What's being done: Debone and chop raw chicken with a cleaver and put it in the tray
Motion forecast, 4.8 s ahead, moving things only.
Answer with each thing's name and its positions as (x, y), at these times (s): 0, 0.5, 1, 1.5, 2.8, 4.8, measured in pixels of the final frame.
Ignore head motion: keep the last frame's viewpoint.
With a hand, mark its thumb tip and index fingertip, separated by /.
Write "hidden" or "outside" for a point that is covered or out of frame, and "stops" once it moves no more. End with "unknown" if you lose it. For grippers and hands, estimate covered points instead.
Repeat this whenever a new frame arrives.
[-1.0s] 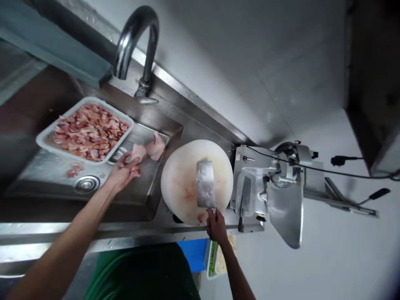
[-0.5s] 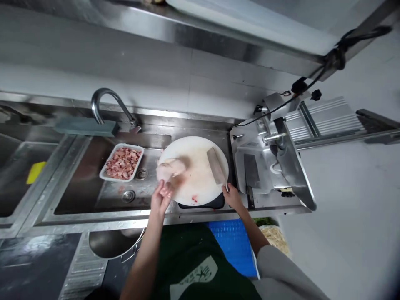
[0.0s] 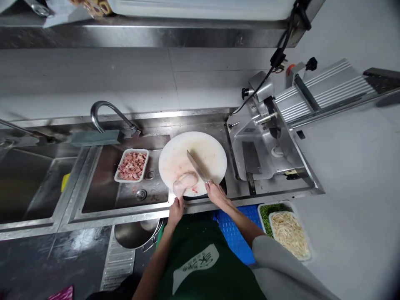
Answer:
steel cleaver: (198, 167) (191, 164) (187, 169) (194, 156) hidden hidden
right hand: (207, 184)/(209, 185) (199, 189)/(203, 189) (198, 181)/(201, 182) (201, 178)/(204, 181) unknown

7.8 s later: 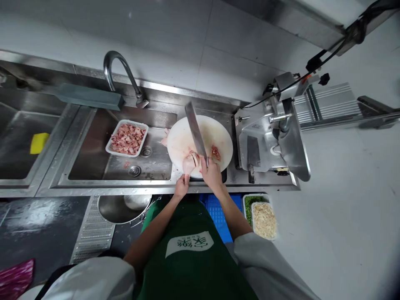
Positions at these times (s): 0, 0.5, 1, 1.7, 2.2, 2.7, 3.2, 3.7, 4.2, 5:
steel cleaver: (196, 132) (195, 159) (203, 144) (189, 148) (188, 150) (194, 144) (199, 124) (190, 148) (200, 137) (196, 144)
left hand: (188, 175)/(189, 181) (188, 174)/(188, 180) (189, 174)/(188, 179) (180, 174)/(180, 179) (178, 175)/(177, 179) (188, 176)/(183, 178) (188, 176)/(183, 178) (187, 175)/(184, 175) (190, 172)/(186, 174) (174, 176)/(171, 179)
right hand: (203, 159)/(203, 161) (201, 177)/(202, 179) (205, 166)/(206, 166) (196, 169)/(196, 171) (194, 170)/(194, 173) (200, 165)/(200, 168) (201, 160)/(202, 159) (195, 166)/(196, 168) (204, 154)/(205, 153) (199, 168)/(200, 170)

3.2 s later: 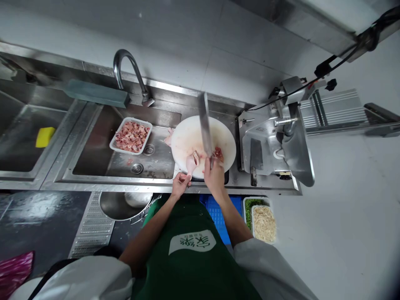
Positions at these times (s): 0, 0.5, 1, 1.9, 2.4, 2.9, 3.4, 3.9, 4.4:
steel cleaver: (206, 125) (194, 148) (205, 138) (201, 145) (199, 152) (204, 146) (204, 132) (196, 151) (205, 147)
left hand: (191, 176)/(186, 178) (191, 175)/(187, 175) (194, 172)/(189, 174) (178, 176)/(175, 178) (150, 185)/(149, 187) (197, 175)/(191, 174) (171, 178)/(168, 180) (157, 182)/(154, 185) (196, 171)/(191, 173)
right hand: (206, 161)/(206, 160) (199, 166)/(199, 169) (208, 155)/(209, 154) (203, 169)/(203, 170) (202, 172)/(202, 175) (207, 162)/(208, 159) (209, 158)/(209, 158) (199, 168)/(201, 167) (207, 163)/(207, 161)

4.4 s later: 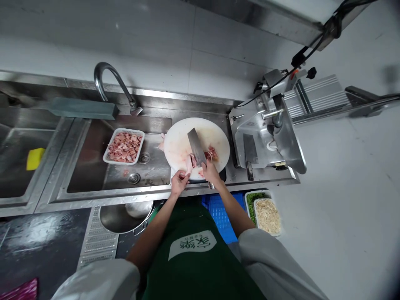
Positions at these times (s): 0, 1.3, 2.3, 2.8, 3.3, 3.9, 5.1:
steel cleaver: (197, 148) (196, 167) (187, 157) (191, 153) (191, 156) (207, 144) (200, 147)
raw chicken leg: (189, 164) (188, 163) (186, 167) (187, 167) (186, 168) (190, 164) (182, 171)
left hand: (191, 173)/(186, 175) (188, 173)/(186, 174) (159, 186)/(158, 188) (188, 173)/(186, 173) (169, 178)/(169, 180) (195, 177)/(196, 176) (185, 171)/(178, 171)
right hand: (201, 163)/(201, 161) (203, 186)/(203, 188) (194, 176)/(194, 179) (200, 168)/(199, 167) (197, 173)/(196, 173) (214, 165)/(212, 166) (208, 167)/(206, 167)

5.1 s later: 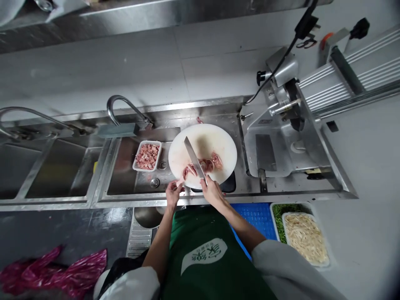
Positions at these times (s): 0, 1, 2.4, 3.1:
steel cleaver: (194, 158) (183, 158) (174, 144) (178, 160)
raw chicken leg: (181, 182) (163, 179) (170, 170) (170, 171)
left hand: (183, 182)/(179, 181) (163, 183)/(165, 180) (170, 173)/(172, 170) (171, 174)/(173, 172)
right hand: (202, 180)/(202, 178) (190, 175)/(192, 175) (179, 169)/(180, 166) (185, 179)/(186, 179)

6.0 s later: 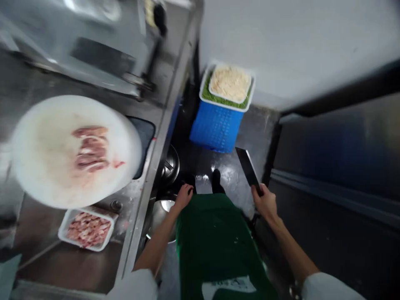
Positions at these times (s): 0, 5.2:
steel cleaver: (248, 168) (97, 111)
left hand: (195, 188)/(195, 190) (55, 187)/(67, 185)
right hand: (253, 186)/(253, 186) (114, 121)/(129, 123)

